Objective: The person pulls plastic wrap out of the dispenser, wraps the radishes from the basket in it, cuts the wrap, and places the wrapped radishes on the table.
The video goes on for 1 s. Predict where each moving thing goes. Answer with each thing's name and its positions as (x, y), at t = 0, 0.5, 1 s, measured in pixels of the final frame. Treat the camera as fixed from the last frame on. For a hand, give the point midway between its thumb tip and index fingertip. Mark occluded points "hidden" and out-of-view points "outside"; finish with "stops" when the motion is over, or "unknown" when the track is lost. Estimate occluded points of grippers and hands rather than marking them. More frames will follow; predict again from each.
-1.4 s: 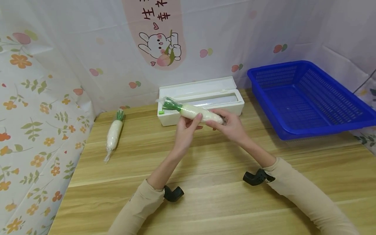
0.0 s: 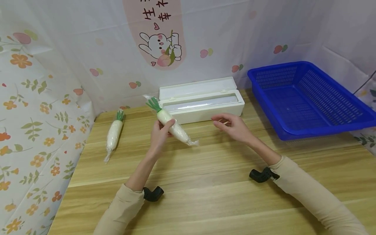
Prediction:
plastic-wrapped white radish: (170, 123) (153, 126) (143, 127)
left hand: (174, 119) (155, 121) (145, 124)

